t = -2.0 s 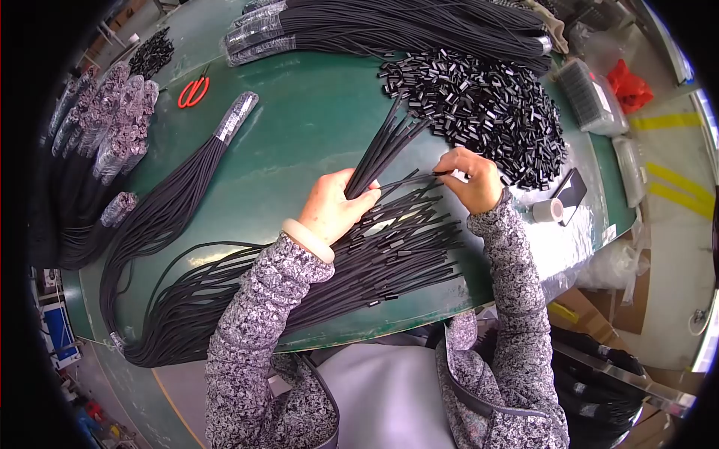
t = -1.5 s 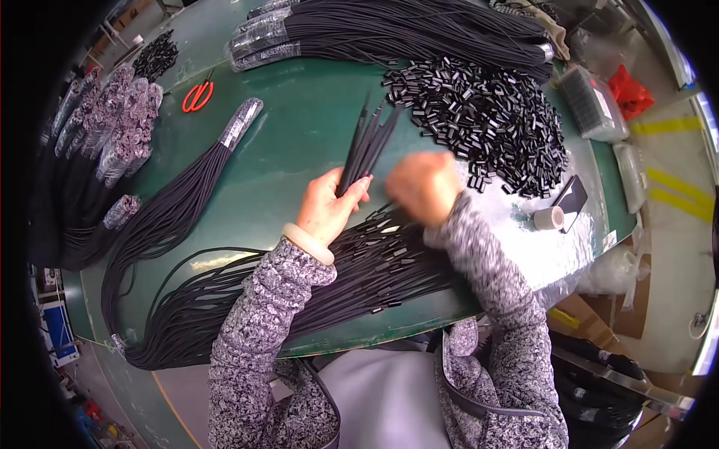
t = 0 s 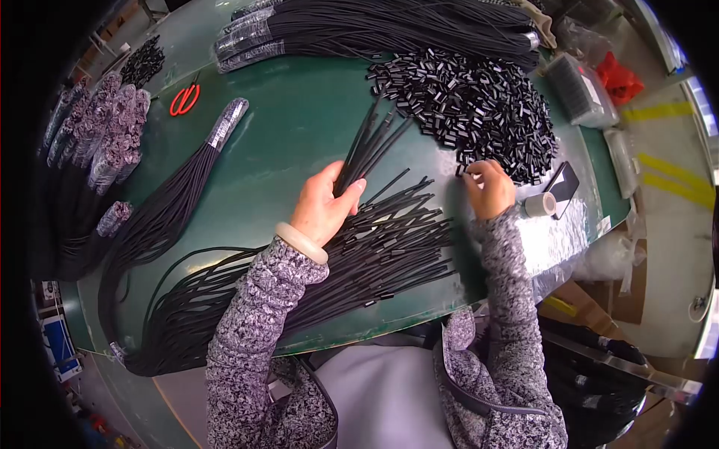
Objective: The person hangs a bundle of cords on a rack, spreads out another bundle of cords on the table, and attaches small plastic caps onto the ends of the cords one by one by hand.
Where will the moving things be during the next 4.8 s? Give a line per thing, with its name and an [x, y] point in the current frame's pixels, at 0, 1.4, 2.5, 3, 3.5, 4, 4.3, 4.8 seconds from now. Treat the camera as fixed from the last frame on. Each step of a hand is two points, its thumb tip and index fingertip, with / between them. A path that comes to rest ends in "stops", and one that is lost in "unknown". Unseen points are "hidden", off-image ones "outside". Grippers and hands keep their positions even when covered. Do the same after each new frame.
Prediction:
bunch of black cords: [353, 168] [367, 184] [354, 176] [357, 178] [360, 181] [361, 185] [358, 186] [347, 169]
small black plastic cap: [466, 174] [448, 173] hidden hidden hidden hidden hidden hidden
left hand: [360, 184]/[362, 183] [371, 207]/[371, 203] [362, 189]/[364, 187] [369, 198]/[369, 200] [370, 200]/[369, 203] [371, 206]/[370, 205] [373, 206]/[371, 207] [358, 184]/[358, 185]
right hand: [465, 180]/[465, 175] [449, 180]/[443, 171] [459, 172]/[453, 160] [450, 169]/[442, 158] [455, 162]/[445, 153] [449, 168]/[447, 161] [449, 171]/[448, 164] [371, 222]/[363, 219]

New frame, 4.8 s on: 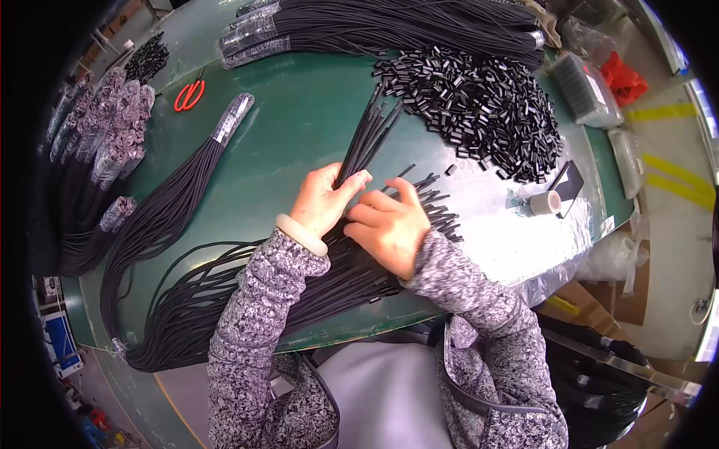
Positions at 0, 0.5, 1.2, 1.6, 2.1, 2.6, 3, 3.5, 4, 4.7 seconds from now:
bunch of black cords: [353, 164] [365, 176] [365, 177] [362, 172] [364, 177] [363, 171] [355, 166] [357, 174] [360, 178] [353, 167]
small black plastic cap: [451, 169] [449, 160] [438, 163] [433, 160] [438, 150] hidden hidden hidden hidden hidden
small black plastic cap: hidden hidden hidden hidden hidden hidden [453, 144] [437, 159] [415, 173] hidden
left hand: [363, 179]/[363, 180] [373, 193]/[376, 192] [373, 194]/[371, 198] [370, 187]/[368, 195] [371, 194]/[372, 196] [367, 182]/[364, 187] [365, 179]/[366, 185] [368, 189]/[368, 190] [370, 193]/[369, 196] [368, 179]/[370, 183]
right hand: [376, 217]/[368, 214] [450, 168]/[446, 157] [449, 170]/[449, 163] [439, 162]/[435, 155] [444, 154]/[439, 141] [396, 194]/[389, 192] [462, 143]/[457, 137] [436, 167]/[431, 157] [416, 177]/[411, 172] [447, 146]/[441, 137]

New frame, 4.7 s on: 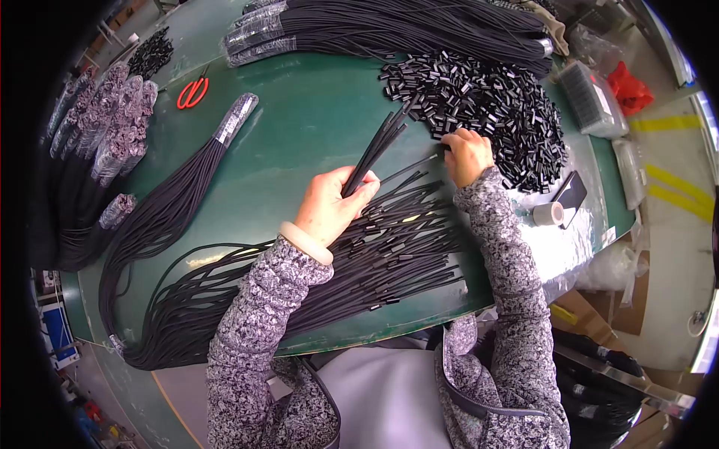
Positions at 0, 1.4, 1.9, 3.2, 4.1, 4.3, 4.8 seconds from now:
bunch of black cords: [358, 174] [365, 174] [361, 177] [367, 184] [367, 181] [369, 188] [361, 174]
small black plastic cap: hidden [455, 158] [437, 173] hidden hidden hidden hidden
small black plastic cap: hidden hidden hidden [458, 162] [451, 181] [436, 190] hidden
left hand: [373, 187]/[375, 191] [373, 184]/[371, 194] [376, 188]/[358, 201] [379, 201]/[378, 204] [379, 201]/[378, 203] [378, 201]/[378, 204] [370, 186]/[371, 191]
right hand: [453, 154]/[447, 144] [462, 162]/[457, 152] [441, 181]/[434, 172] [463, 164]/[459, 155] [456, 184]/[456, 176] [444, 189]/[444, 183] [446, 176]/[446, 173]

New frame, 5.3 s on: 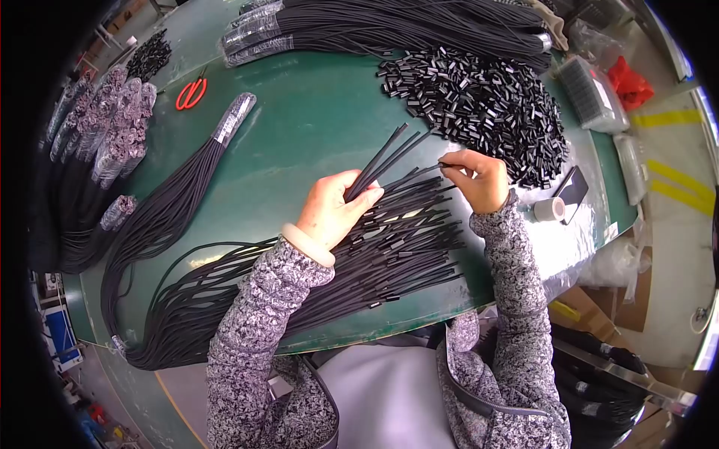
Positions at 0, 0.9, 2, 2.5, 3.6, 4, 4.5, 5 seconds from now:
bunch of black cords: [361, 182] [358, 168] [362, 176] [347, 173] [365, 181] [365, 169] [359, 180] [363, 181]
small black plastic cap: hidden hidden hidden [436, 130] [398, 188] hidden hidden hidden
left hand: [375, 195]/[373, 194] [369, 179]/[367, 183] [371, 188]/[371, 192] [362, 180]/[364, 185] [371, 188]/[370, 191] [364, 182]/[364, 187] [367, 190]/[368, 192] [371, 195]/[370, 195]
right hand: [448, 173]/[443, 164] [422, 153]/[422, 153] [405, 187]/[401, 188] [444, 136]/[440, 125] [406, 188]/[399, 185] [427, 126]/[423, 119] [429, 157]/[424, 140] [433, 156]/[432, 145]

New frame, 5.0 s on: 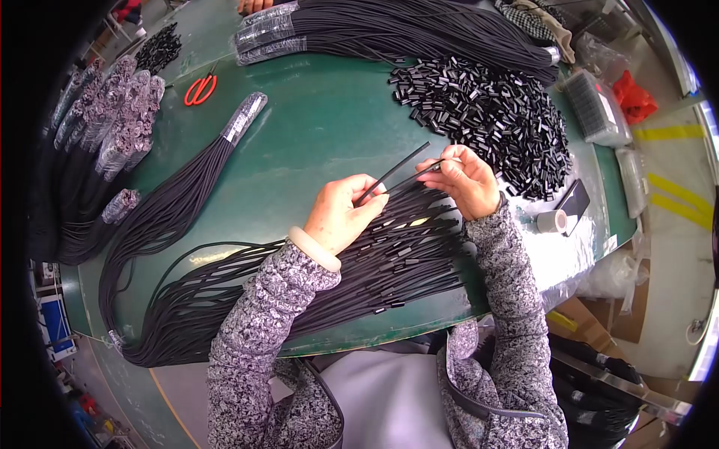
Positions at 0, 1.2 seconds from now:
right hand: [443, 166]/[443, 155] [405, 206]/[399, 202]

